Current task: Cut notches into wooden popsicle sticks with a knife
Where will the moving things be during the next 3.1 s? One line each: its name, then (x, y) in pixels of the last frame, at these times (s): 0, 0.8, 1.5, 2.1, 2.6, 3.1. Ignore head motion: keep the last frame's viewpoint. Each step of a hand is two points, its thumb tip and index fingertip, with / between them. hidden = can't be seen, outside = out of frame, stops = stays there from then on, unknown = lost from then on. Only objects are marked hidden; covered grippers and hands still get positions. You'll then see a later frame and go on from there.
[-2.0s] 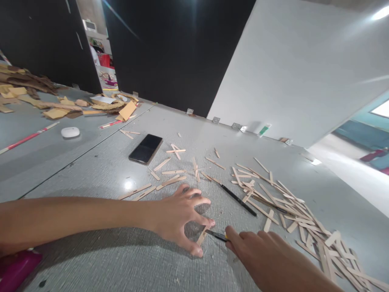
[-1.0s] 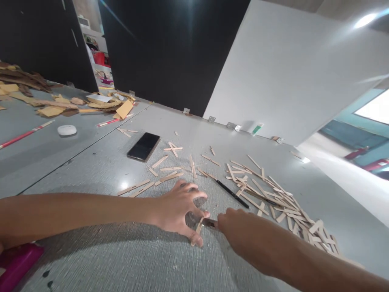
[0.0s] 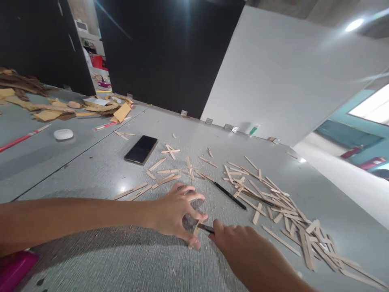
right hand: (226, 232)/(225, 243) (237, 236)/(224, 241) (224, 230)/(225, 240) (216, 227)/(226, 236) (213, 228)/(215, 234) (212, 226)/(213, 224)

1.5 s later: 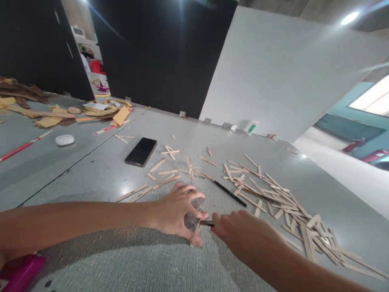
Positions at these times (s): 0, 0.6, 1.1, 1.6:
right hand: (225, 229)/(226, 239) (217, 227)/(227, 235) (214, 228)/(216, 233) (213, 226)/(215, 223)

